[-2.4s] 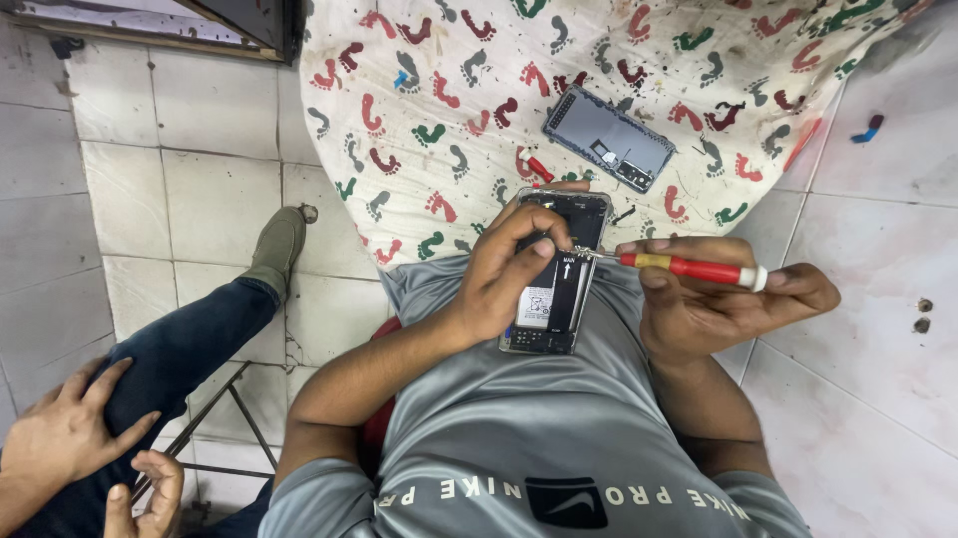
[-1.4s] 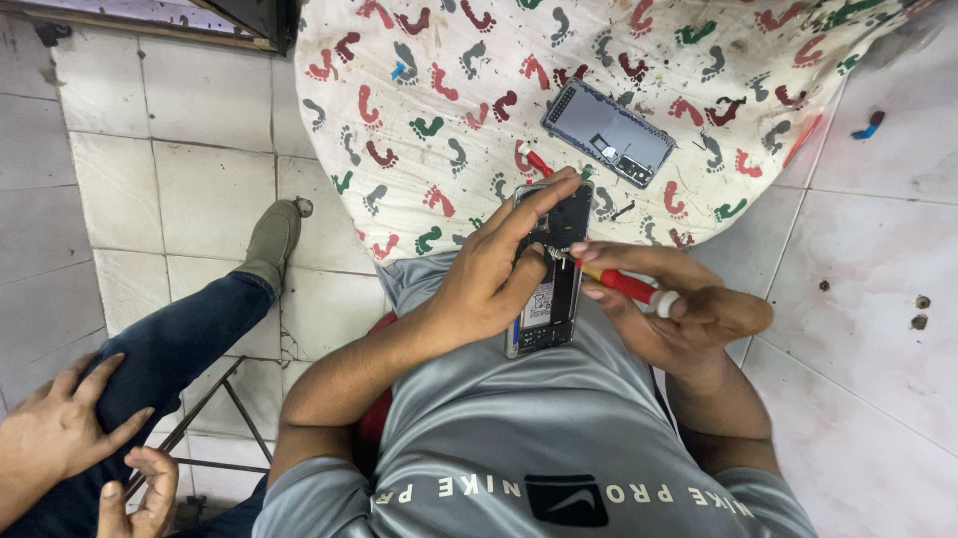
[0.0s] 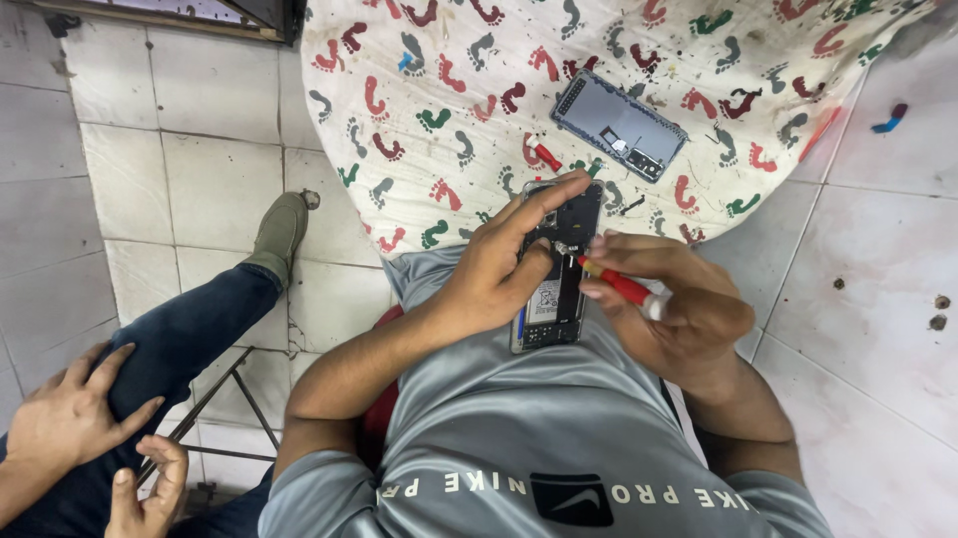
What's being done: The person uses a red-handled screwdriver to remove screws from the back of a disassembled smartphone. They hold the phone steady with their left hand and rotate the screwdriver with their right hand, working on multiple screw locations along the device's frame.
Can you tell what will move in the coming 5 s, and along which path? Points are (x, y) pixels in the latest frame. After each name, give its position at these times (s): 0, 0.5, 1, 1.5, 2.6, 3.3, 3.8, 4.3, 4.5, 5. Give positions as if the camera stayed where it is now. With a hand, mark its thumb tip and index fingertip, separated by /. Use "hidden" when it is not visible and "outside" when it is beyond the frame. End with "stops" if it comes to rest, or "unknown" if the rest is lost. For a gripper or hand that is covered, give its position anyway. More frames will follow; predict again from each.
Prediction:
red-handled screwdriver with yellow band: (614, 279) (619, 278) (657, 259) (679, 262) (671, 291) (689, 283) (688, 278) (676, 293) (673, 293) (681, 302)
left hand: (532, 252)/(577, 179) (537, 256)/(589, 186) (559, 255)/(581, 213) (570, 263)/(563, 252) (570, 247)/(576, 236) (565, 239)/(555, 187) (560, 230)/(531, 206) (572, 239)/(564, 222) (570, 238)/(562, 224) (576, 240)/(573, 160)
right hand: (577, 275)/(667, 290) (581, 272)/(623, 262) (631, 259)/(730, 269) (673, 263)/(765, 272) (641, 283)/(685, 260) (661, 279)/(687, 262) (668, 281)/(694, 245) (649, 302)/(689, 251) (621, 304)/(691, 260) (624, 316)/(703, 269)

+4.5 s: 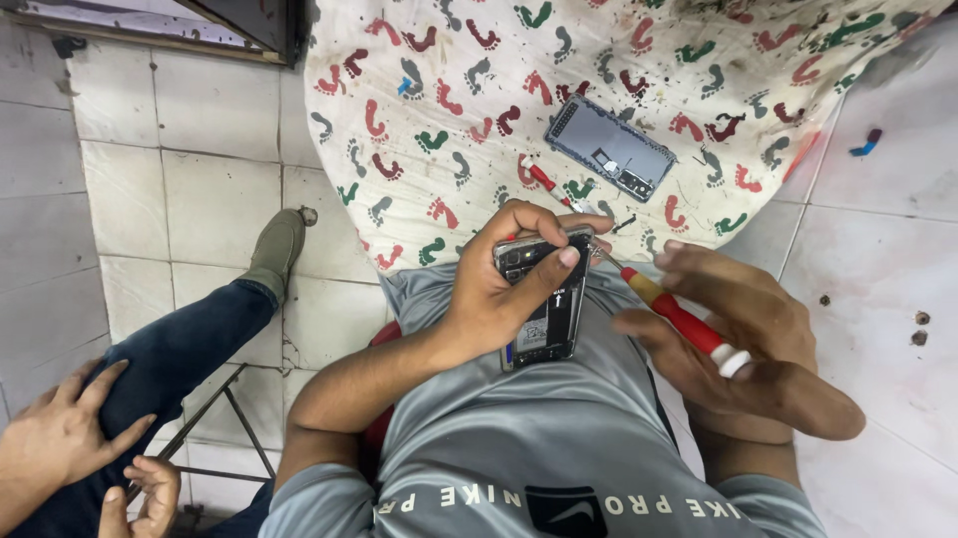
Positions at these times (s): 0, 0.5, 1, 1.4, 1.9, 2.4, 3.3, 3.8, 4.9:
red-handled screwdriver with yellow band: (669, 309) (676, 318) (668, 320) (663, 314) (706, 269) (699, 273) (691, 306) (659, 261) (635, 264)
left hand: (570, 254)/(562, 241) (575, 256)/(572, 179) (577, 256)/(568, 173) (578, 248)/(572, 169) (589, 281)/(587, 264) (570, 270)/(570, 263) (577, 259)/(575, 250) (560, 247)/(542, 150) (554, 249)/(534, 154)
right hand: (618, 319)/(686, 277) (622, 331)/(697, 286) (618, 335)/(679, 289) (629, 312)/(667, 287) (698, 262)/(806, 269) (697, 272)/(807, 272) (667, 299)/(675, 292) (637, 261)/(663, 238) (583, 269)/(650, 250)

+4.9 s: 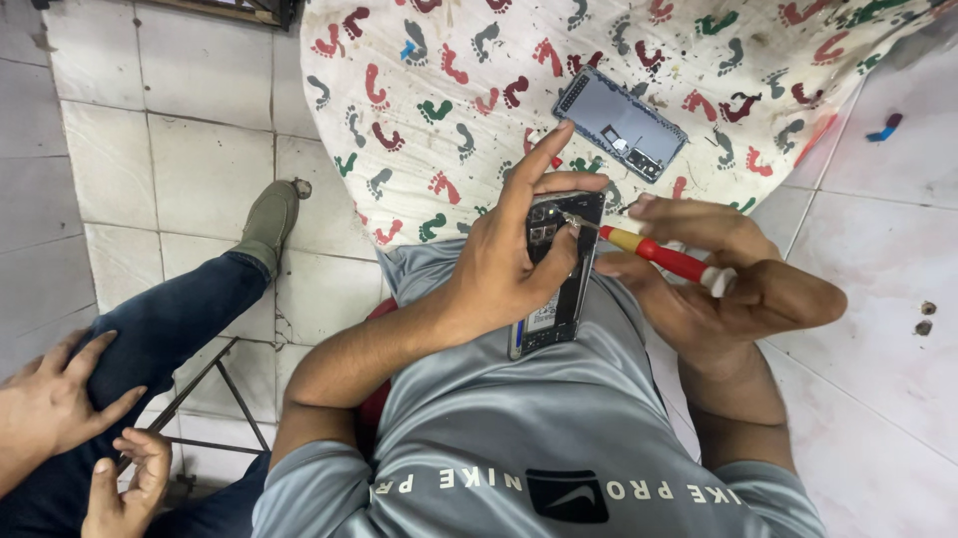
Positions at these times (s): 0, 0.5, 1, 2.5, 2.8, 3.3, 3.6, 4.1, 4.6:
red-handled screwdriver with yellow band: (654, 253) (630, 259) (642, 260) (712, 281) (708, 283) (720, 294) (722, 309) (722, 304) (671, 301)
left hand: (566, 235)/(551, 133) (566, 238)/(553, 140) (570, 243)/(565, 142) (595, 266)/(590, 239) (593, 263)/(586, 245) (586, 264)/(587, 247) (591, 269)/(588, 250) (594, 269)/(590, 253) (574, 238)/(540, 149)
right hand: (597, 256)/(672, 238) (590, 275)/(694, 241) (626, 267)/(724, 285) (687, 278)/(774, 290) (690, 272)/(791, 278) (709, 290)/(839, 284) (724, 308)/(734, 295) (706, 302)/(735, 281) (642, 311)/(671, 292)

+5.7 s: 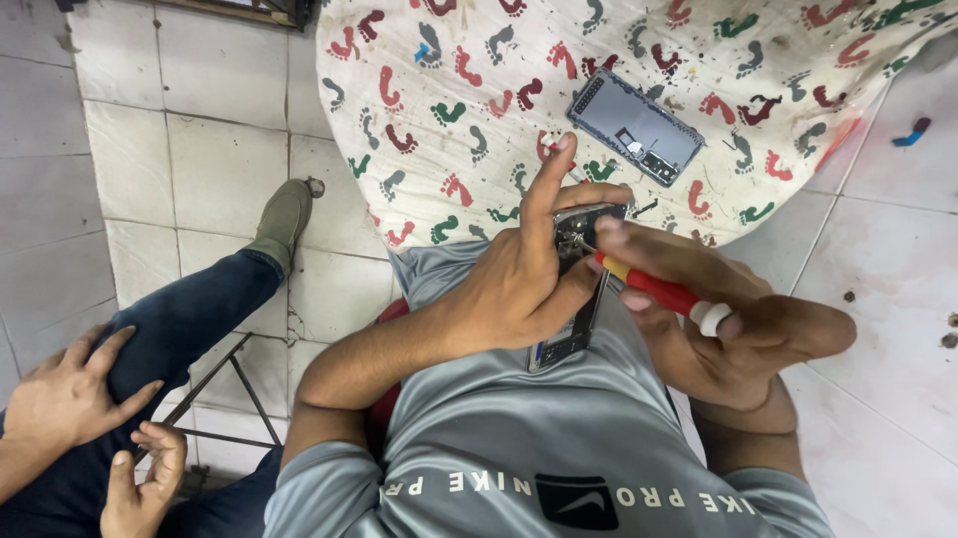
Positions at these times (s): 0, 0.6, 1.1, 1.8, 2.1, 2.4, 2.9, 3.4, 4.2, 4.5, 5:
red-handled screwdriver with yellow band: (647, 282) (651, 270) (642, 282) (655, 279) (717, 263) (734, 273) (733, 286) (738, 280) (739, 296) (737, 294) (759, 267)
left hand: (585, 262)/(552, 153) (552, 274)/(532, 137) (453, 196)/(579, 137) (467, 203)/(612, 156) (599, 289)/(605, 234) (612, 283)/(607, 252) (611, 287)/(604, 269) (601, 282)/(598, 257) (600, 267)/(596, 254) (600, 265)/(596, 251) (591, 228)/(612, 164)
right hand: (621, 276)/(641, 257) (614, 271)/(739, 294) (616, 279)/(712, 276) (615, 281)/(694, 269) (702, 265)/(872, 257) (726, 278)/(872, 272) (722, 279)/(902, 291) (743, 285)/(928, 283) (732, 294)/(774, 274) (733, 292)/(765, 280) (728, 262)/(855, 245)

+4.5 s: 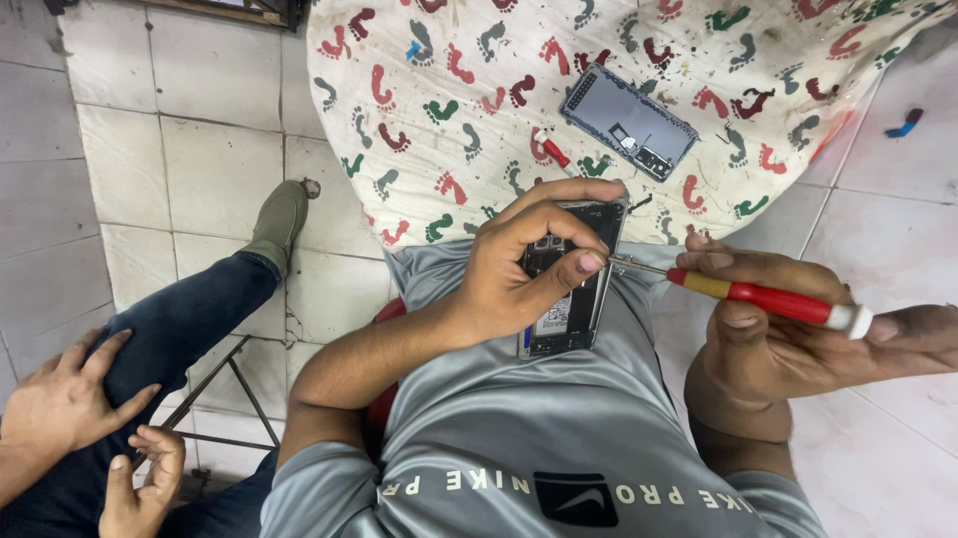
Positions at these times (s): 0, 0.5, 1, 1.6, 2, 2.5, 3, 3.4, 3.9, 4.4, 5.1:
red-handled screwdriver with yellow band: (737, 291) (758, 265) (694, 252) (677, 255) (680, 279) (702, 294) (694, 299) (715, 293) (721, 293) (717, 303) (723, 310)
left hand: (599, 264)/(594, 250) (589, 227)/(610, 163) (578, 209)/(585, 136) (579, 229)/(584, 135) (592, 252)/(561, 118) (528, 222)/(608, 182) (520, 215)/(599, 190) (599, 264)/(595, 181) (609, 279)/(611, 265) (608, 288)/(599, 267) (599, 271)/(599, 256)
right hand: (732, 290)/(764, 277) (727, 260)/(854, 242) (684, 252)/(779, 261) (637, 259)/(767, 256) (673, 290)/(766, 289) (683, 282)/(781, 314) (650, 294)/(778, 316) (687, 288)/(812, 317) (722, 291)/(851, 292) (701, 299)/(829, 306) (709, 302)/(764, 295)

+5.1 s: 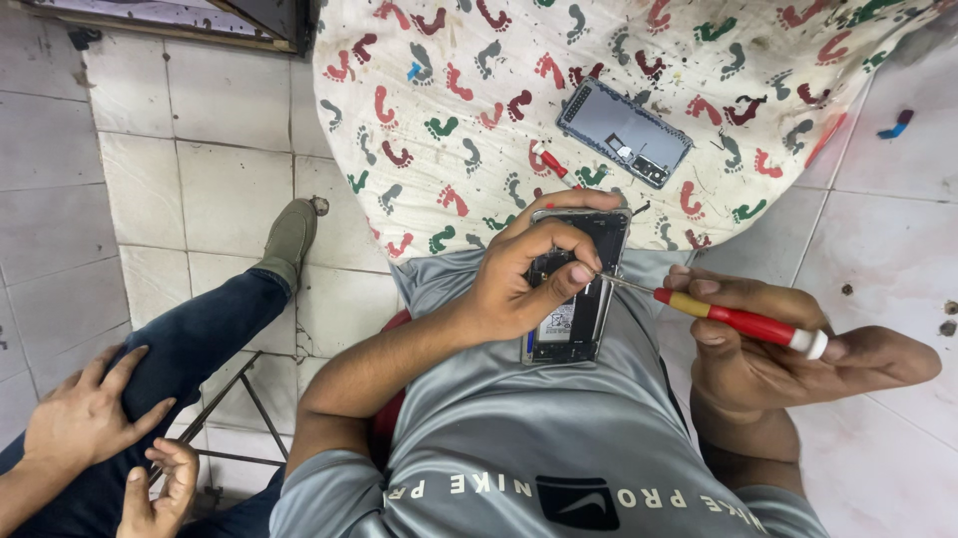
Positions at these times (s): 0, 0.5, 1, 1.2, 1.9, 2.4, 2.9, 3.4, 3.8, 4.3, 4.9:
red-handled screwdriver with yellow band: (714, 312) (691, 303) (640, 294) (641, 293) (626, 304) (622, 298) (620, 301) (614, 309) (637, 291) (708, 285) (716, 300)
left hand: (590, 277)/(590, 263) (602, 298)/(583, 175) (487, 274)/(553, 158) (486, 277)/(553, 160) (495, 279)/(568, 166) (495, 281)/(561, 164) (503, 285)/(568, 167) (503, 291)/(574, 165) (566, 276)/(603, 200) (603, 296)/(603, 270) (596, 283)/(590, 267)
right hand: (701, 305)/(753, 296) (673, 298)/(787, 322) (620, 301)/(720, 321) (627, 301)/(723, 321) (586, 304)/(689, 295) (579, 320)/(701, 316) (591, 314)/(694, 304) (591, 323)/(642, 318) (621, 299)/(707, 305) (699, 287)/(796, 306) (705, 317)/(721, 289)

